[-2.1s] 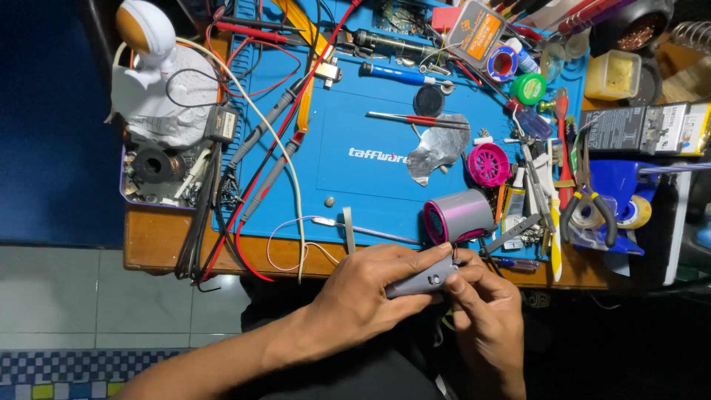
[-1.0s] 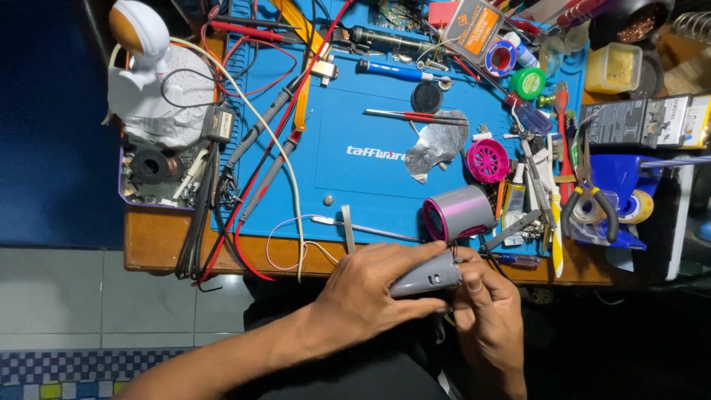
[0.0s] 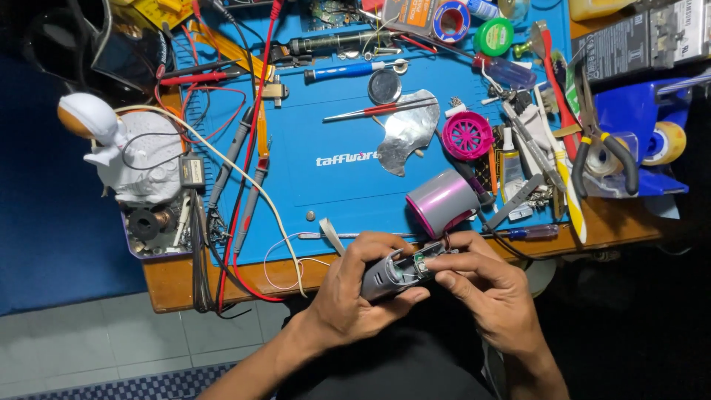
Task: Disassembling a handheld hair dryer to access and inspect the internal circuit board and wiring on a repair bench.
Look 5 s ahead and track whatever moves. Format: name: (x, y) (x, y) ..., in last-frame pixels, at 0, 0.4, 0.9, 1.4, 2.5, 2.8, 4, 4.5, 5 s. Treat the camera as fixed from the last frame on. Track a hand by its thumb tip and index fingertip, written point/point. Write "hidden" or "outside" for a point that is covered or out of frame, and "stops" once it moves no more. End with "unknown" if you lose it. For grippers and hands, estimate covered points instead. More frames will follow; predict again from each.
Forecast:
gray hair dryer handle with circuit board: (398, 274) (391, 271) (399, 271) (404, 272) (416, 269) (419, 270) (427, 265) stops
gray and magenta hair dryer head: (442, 203) (440, 208) (431, 214) (433, 218) (438, 219) (440, 220) (445, 222) (442, 224) (448, 226)
left hand: (423, 300)/(396, 255) (419, 295)/(391, 251) (418, 291)/(394, 251) (421, 286)/(397, 255) (425, 283)/(399, 255) stops
right hand: (440, 278)/(430, 263) (442, 276)/(437, 260) (438, 273)/(434, 247) (438, 277)/(436, 260) (443, 281)/(436, 261) (446, 280)/(444, 265) (451, 279)/(459, 254) (444, 283)/(443, 265) (457, 280)/(457, 264)

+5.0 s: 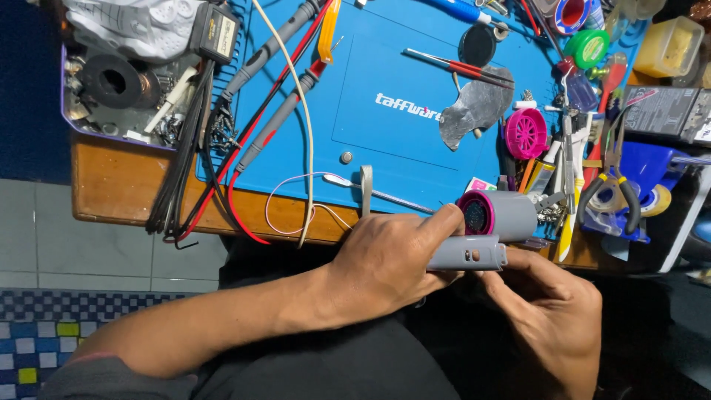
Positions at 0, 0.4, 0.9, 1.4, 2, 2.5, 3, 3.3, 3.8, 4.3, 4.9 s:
gray hair dryer handle with circuit board: (463, 253) (460, 256) (458, 256) (458, 256) (455, 252) (455, 252) (454, 252) (456, 251) (454, 248) (460, 241) (486, 259)
left hand: (460, 269)/(449, 231) (460, 268)/(448, 233) (461, 267)/(448, 232) (460, 270)/(446, 233) (464, 274)/(445, 229) (461, 275)/(445, 230) (462, 273)/(444, 232) (464, 274)/(446, 234) (469, 273)/(447, 232) (489, 267)/(465, 225) (509, 259)/(481, 237)
right hand: (482, 271)/(487, 256) (476, 273)/(480, 256) (476, 267)/(481, 256) (472, 267)/(476, 255) (470, 277)/(476, 253) (472, 272)/(473, 255) (474, 273)/(473, 256) (477, 270)/(478, 248) (494, 272)/(502, 249) (466, 293)/(505, 238) (482, 280)/(512, 235)

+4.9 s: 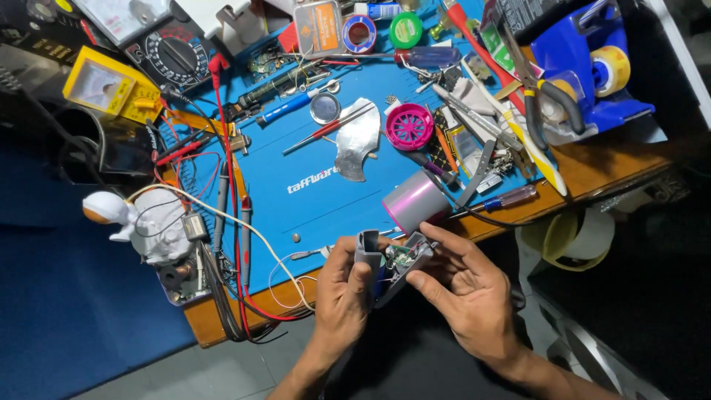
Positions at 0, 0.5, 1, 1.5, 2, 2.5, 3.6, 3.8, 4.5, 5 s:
gray hair dryer handle with circuit board: (389, 264) (384, 264) (365, 257) (357, 257) (349, 253) (349, 257) (362, 269) stops
gray and magenta hair dryer head: (416, 202) (425, 212) (421, 208) (421, 204) (421, 204) (421, 204) (410, 215) stops
left hand: (362, 267)/(384, 247) (363, 271)/(383, 237) (357, 298)/(354, 240) (365, 254)/(353, 233) (376, 260)/(355, 236) (385, 265)/(363, 245) (382, 277)/(365, 251) (383, 279)/(365, 250) (382, 281)/(372, 253) (381, 281)/(369, 255)
right hand: (412, 279)/(422, 226) (398, 285)/(411, 235) (389, 275)/(404, 222) (377, 268)/(400, 219) (375, 243)/(362, 223) (375, 258)/(366, 254) (419, 268)/(385, 252) (419, 266)/(385, 251) (420, 267)/(383, 254) (417, 271)/(376, 254)

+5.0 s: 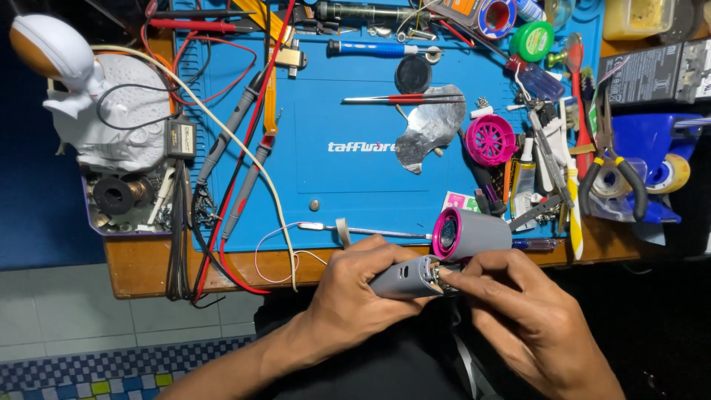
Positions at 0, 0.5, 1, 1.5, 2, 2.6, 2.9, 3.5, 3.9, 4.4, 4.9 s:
left hand: (430, 296)/(427, 265) (433, 295)/(424, 273) (430, 296)/(423, 271) (432, 299)/(423, 274) (430, 299)/(424, 275) (435, 298)/(424, 270) (435, 296)/(423, 269) (441, 293)/(425, 269) stops
right hand: (474, 299)/(444, 270) (446, 295)/(444, 273) (445, 293)/(442, 278) (449, 296)/(444, 282) (449, 294)/(443, 279) (452, 298)/(441, 278) (457, 297)/(441, 280) (459, 287)/(446, 266) stops

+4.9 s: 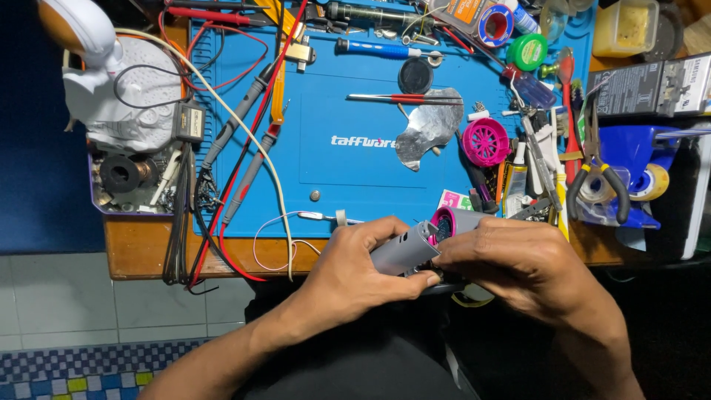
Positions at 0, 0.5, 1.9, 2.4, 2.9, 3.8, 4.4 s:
gray and magenta hair dryer head: (461, 222) (461, 222) (456, 217) (455, 216) (455, 216) (444, 220) (456, 225)
left hand: (438, 279)/(420, 258) (438, 279)/(418, 258) (438, 268)/(429, 249) (436, 267)/(427, 249) (438, 267)/(427, 247) (435, 259)/(427, 239) (437, 263)/(423, 241)
right hand: (452, 271)/(441, 262) (453, 270)/(441, 256) (450, 262)/(440, 242) (449, 258)/(440, 249) (449, 259)/(439, 247) (450, 253)/(435, 238) (444, 258)/(438, 245)

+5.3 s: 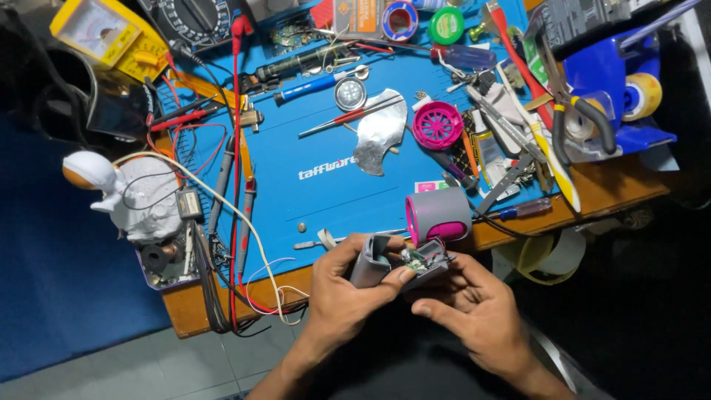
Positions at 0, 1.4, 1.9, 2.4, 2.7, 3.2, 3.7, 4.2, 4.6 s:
gray hair dryer handle with circuit board: (397, 264) (398, 286) (393, 292) (397, 295) (389, 298) (396, 289) (406, 285) (415, 260) (435, 269)
gray and magenta hair dryer head: (439, 216) (454, 227) (443, 231) (445, 237) (444, 242) (427, 222) (438, 216) (439, 201) (445, 186)
left hand: (408, 271)/(401, 243) (406, 304)/(409, 255) (401, 322)/(409, 261) (396, 314)/(407, 260) (392, 334)/(407, 265) (396, 321)/(400, 268) (413, 306)/(414, 256) (419, 279)/(418, 226) (432, 275)/(424, 207)
right hand: (417, 308)/(424, 262) (399, 298)/(420, 263) (413, 294)/(418, 270) (409, 298)/(417, 273) (412, 302)/(415, 281) (420, 285)/(422, 268) (409, 299)/(421, 265) (418, 292)/(425, 250) (444, 268)/(421, 235)

